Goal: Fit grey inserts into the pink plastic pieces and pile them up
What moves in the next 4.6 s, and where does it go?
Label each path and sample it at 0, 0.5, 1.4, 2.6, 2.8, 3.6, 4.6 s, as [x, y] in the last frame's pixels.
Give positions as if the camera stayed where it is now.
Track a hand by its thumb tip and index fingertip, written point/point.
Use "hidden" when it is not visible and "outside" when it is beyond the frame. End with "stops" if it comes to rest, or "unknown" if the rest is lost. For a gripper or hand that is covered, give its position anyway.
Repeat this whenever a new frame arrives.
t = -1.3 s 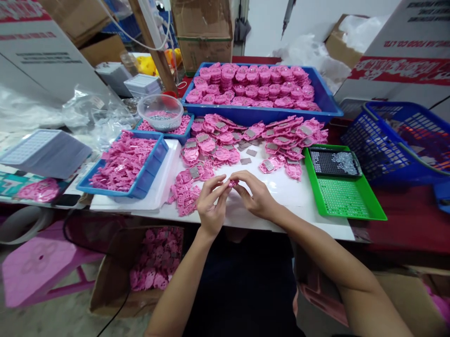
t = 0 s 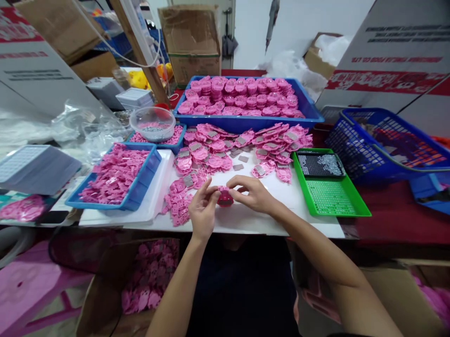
pink plastic piece with grey insert: [225, 196] [267, 144] [309, 159] [311, 154] [307, 136] [294, 136] hidden
left hand: [219, 191]/[211, 179] [227, 191]/[223, 180] [226, 189]/[227, 184] [228, 192]/[225, 183] [228, 192]/[225, 182] [226, 190]/[222, 181] [223, 188]/[217, 184]
right hand: [229, 191]/[227, 191] [275, 132]/[273, 137] [229, 159]/[228, 150] [305, 150]/[317, 144] [302, 133]/[316, 128] [292, 137]/[291, 134] [224, 170]/[225, 173]

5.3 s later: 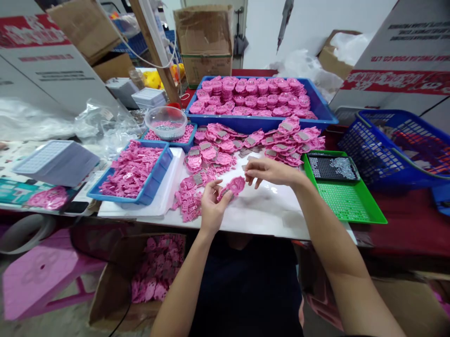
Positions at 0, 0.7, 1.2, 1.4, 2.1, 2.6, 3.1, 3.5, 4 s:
pink plastic piece with grey insert: [233, 188] [233, 194] [231, 193] [231, 195] [231, 199] [233, 198] [237, 204] [229, 188] [230, 193]
left hand: [231, 190]/[223, 181] [235, 191]/[225, 175] [232, 192]/[228, 182] [231, 193]/[228, 184] [239, 193]/[231, 190] [238, 189]/[235, 185] [235, 193]/[239, 186] [233, 185]/[228, 175] [221, 183]/[224, 178]
right hand: [245, 174]/[246, 178] [239, 172]/[236, 168] [229, 178]/[232, 181] [229, 182]/[233, 186] [231, 188]/[237, 192] [212, 179]/[214, 181] [198, 198]/[196, 199] [220, 170]/[218, 165] [232, 183]/[225, 174]

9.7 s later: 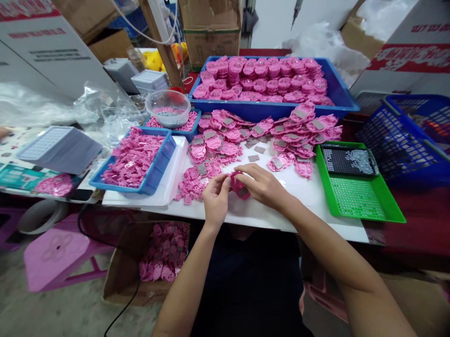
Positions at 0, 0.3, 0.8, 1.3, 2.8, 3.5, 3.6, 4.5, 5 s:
left hand: [228, 178]/[227, 175] [227, 178]/[227, 175] [227, 178]/[227, 176] [227, 178]/[226, 170] [230, 182]/[228, 175] [234, 185]/[235, 179] [232, 185]/[233, 179] stops
right hand: [244, 180]/[234, 179] [244, 182]/[237, 183] [247, 186]/[240, 186] [240, 180]/[230, 173] [237, 179]/[231, 171] [241, 180]/[235, 178] [240, 181]/[234, 177] [243, 181]/[233, 179] [239, 183]/[232, 174]

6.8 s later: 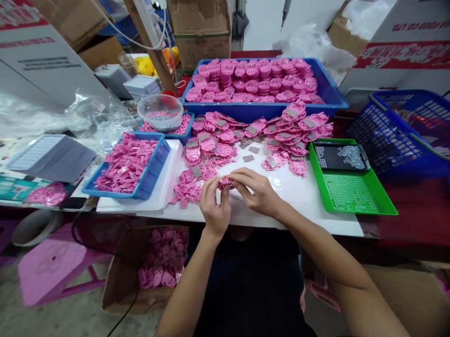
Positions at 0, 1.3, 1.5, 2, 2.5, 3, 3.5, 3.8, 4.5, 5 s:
pink plastic piece with grey insert: [226, 183] [227, 186] [231, 184] [231, 185] [234, 186] [226, 184] [234, 185] [236, 183] [284, 111] hidden
left hand: [226, 185]/[224, 176] [230, 187]/[230, 179] [227, 187]/[229, 179] [226, 188]/[229, 182] [228, 188]/[231, 182] [219, 185]/[220, 181] [227, 188]/[229, 184] [230, 187]/[231, 183] [240, 194]/[243, 185] [240, 193]/[245, 185]
right hand: [235, 184]/[224, 178] [234, 182]/[229, 180] [236, 183]/[231, 182] [234, 188]/[228, 185] [235, 185]/[232, 186] [231, 187]/[227, 177] [235, 190]/[231, 183] [237, 183]/[235, 182] [284, 104]/[285, 103] [267, 114]/[264, 112]

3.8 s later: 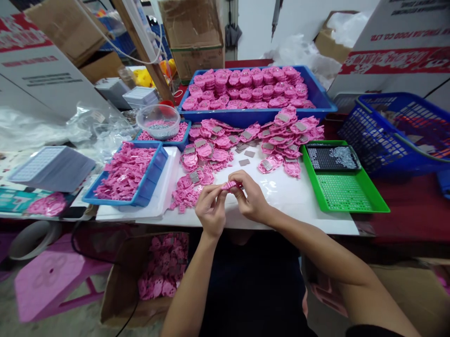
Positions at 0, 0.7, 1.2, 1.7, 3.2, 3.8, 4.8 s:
pink plastic piece with grey insert: [231, 186] [275, 117] hidden hidden hidden hidden hidden
pink plastic piece with grey insert: hidden hidden hidden hidden [220, 206] [216, 199] [216, 191]
left hand: [225, 190]/[226, 187] [236, 198]/[239, 188] [236, 196]/[241, 188] [232, 193]/[237, 186] [227, 194]/[223, 183] [221, 189]/[219, 185] [216, 191]/[199, 190]
right hand: [232, 187]/[230, 186] [274, 110]/[275, 109] [259, 120]/[257, 118] [238, 144]/[229, 131] [219, 169]/[213, 172] [215, 175]/[214, 179] [236, 175]/[236, 176]

